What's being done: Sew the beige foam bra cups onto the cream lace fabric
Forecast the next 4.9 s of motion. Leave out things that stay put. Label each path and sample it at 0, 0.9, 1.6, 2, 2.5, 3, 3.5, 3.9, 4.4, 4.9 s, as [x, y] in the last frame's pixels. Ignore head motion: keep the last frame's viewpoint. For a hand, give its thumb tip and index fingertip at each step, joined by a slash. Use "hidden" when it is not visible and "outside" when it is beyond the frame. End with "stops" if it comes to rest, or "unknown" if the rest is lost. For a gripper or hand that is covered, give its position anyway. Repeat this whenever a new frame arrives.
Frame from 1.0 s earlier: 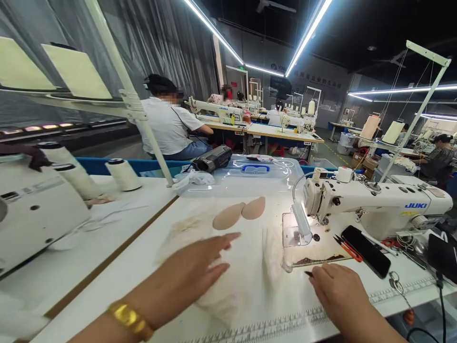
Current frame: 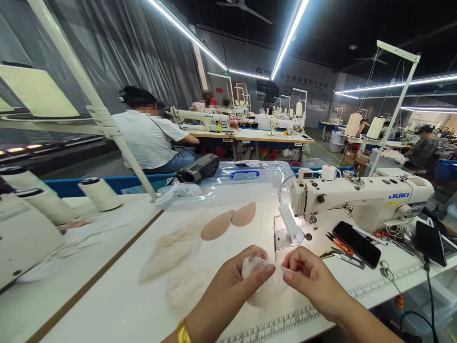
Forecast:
cream lace fabric piece: [263, 277] [264, 289] [266, 290] [269, 295] [269, 282] [278, 266] [283, 260] [283, 259] [285, 247] [286, 243]
beige foam bra cup: [217, 227] [219, 227] [222, 226] [248, 274] [263, 268] [277, 262] [284, 257] [284, 255] [286, 245] [287, 240]
left hand: [276, 262]/[258, 276] [216, 226]/[215, 239] [223, 229]/[217, 236] [251, 268]/[256, 267] [267, 262]/[263, 258] [265, 266]/[271, 276] [273, 258]/[280, 267] [280, 260]/[285, 267] [285, 246]/[290, 252] [287, 244]/[287, 250]
right hand: [281, 278]/[293, 276] [280, 261]/[283, 255] [278, 258]/[282, 256] [283, 249]/[282, 250] [289, 256]/[281, 247] [286, 260]/[287, 272] [298, 258]/[291, 266] [299, 257]/[290, 264] [304, 250]/[298, 255] [304, 248]/[296, 251]

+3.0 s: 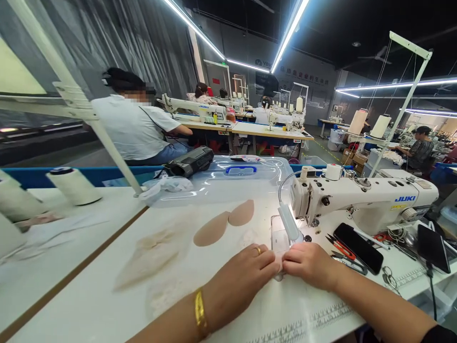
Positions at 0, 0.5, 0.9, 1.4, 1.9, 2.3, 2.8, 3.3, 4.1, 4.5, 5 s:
cream lace fabric piece: [275, 271] [281, 264] [281, 263] [283, 250] [285, 245] [278, 241] [263, 283] [271, 299] [277, 296] [281, 282] [286, 282]
beige foam bra cup: [275, 267] [283, 258] [283, 257] [286, 245] [286, 241] [280, 237] [265, 288] [269, 309] [275, 303] [280, 287] [288, 263]
left hand: [261, 271]/[268, 283] [270, 263]/[277, 272] [278, 265]/[283, 273] [284, 250]/[289, 256] [286, 247]/[285, 253] [282, 239]/[282, 248] unknown
right hand: [285, 266]/[285, 278] [298, 263]/[290, 271] [299, 262]/[289, 270] [303, 254]/[297, 259] [303, 251]/[295, 254] [302, 250]/[294, 254] [276, 283]/[282, 257] [296, 312]/[300, 273] [293, 306]/[300, 263] [298, 303]/[298, 265] [304, 251]/[297, 259]

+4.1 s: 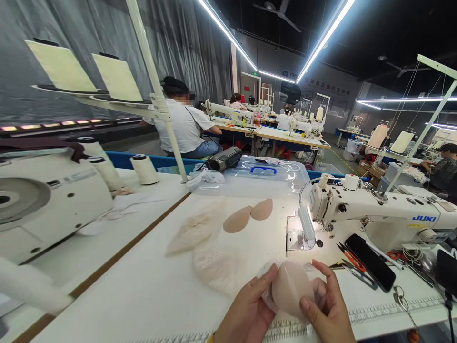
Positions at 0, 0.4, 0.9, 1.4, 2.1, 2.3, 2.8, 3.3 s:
cream lace fabric piece: [289, 288] [295, 274] [297, 277] [298, 274] [304, 265] [304, 260] [303, 256] [305, 251]
beige foam bra cup: [291, 289] [295, 277] [299, 263] [301, 260] [303, 254] [303, 251] [303, 249] [305, 246]
left hand: [281, 265]/[284, 268] [298, 297]/[303, 295] [288, 276]/[286, 282] [286, 270]/[290, 280] [285, 258]/[288, 264] [286, 251]/[287, 259] [290, 242]/[290, 256] [294, 248]/[296, 258]
right hand: [304, 298]/[311, 263] [308, 298]/[310, 263] [315, 253]/[308, 259] [316, 250]/[309, 258] [317, 251]/[310, 258] [312, 255]/[305, 262] [318, 253]/[313, 262] [324, 246]/[315, 245]

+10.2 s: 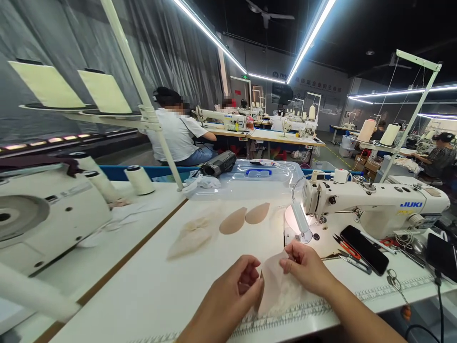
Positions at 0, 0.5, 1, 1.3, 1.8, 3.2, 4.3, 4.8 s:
cream lace fabric piece: [280, 291] [273, 255] [292, 251] [294, 249] [295, 247] [296, 240] [289, 228] [265, 273]
beige foam bra cup: [273, 281] [271, 247] [292, 249] [294, 249] [295, 247] [297, 241] [290, 228] [270, 276]
left hand: [261, 274]/[258, 268] [253, 246]/[257, 249] [284, 248]/[285, 261] [287, 251]/[287, 262] [292, 254]/[295, 258] [295, 240]/[298, 245] [285, 231]/[289, 241] [271, 266]/[274, 260]
right hand: [277, 263]/[283, 263] [295, 258]/[286, 260] [305, 251]/[295, 258] [309, 250]/[298, 256] [310, 251]/[301, 257] [314, 247]/[309, 251] [308, 245]/[303, 246] [278, 294]/[278, 276]

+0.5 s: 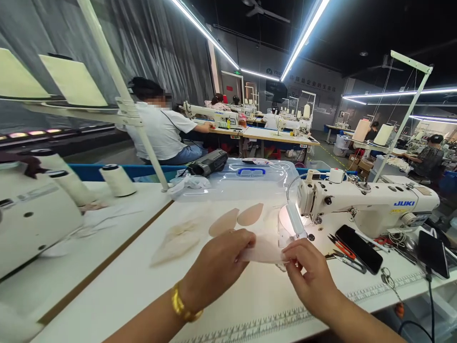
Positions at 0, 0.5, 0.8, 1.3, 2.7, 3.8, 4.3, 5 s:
cream lace fabric piece: [267, 259] [286, 254] [289, 252] [290, 249] [291, 243] [283, 230] [258, 279] [270, 289]
beige foam bra cup: [264, 251] [287, 251] [289, 252] [290, 249] [291, 243] [285, 230] [263, 282] [276, 290]
left hand: [246, 251]/[250, 254] [279, 251]/[279, 264] [282, 254]/[282, 266] [287, 257]/[290, 261] [290, 242]/[293, 247] [280, 233]/[283, 243] [264, 272]/[268, 264] [262, 264]/[267, 261]
right hand: [290, 262]/[280, 264] [301, 253]/[290, 261] [305, 252]/[293, 259] [306, 253]/[296, 260] [309, 249]/[304, 253] [303, 247]/[298, 248] [272, 300]/[272, 281] [286, 293]/[294, 257]

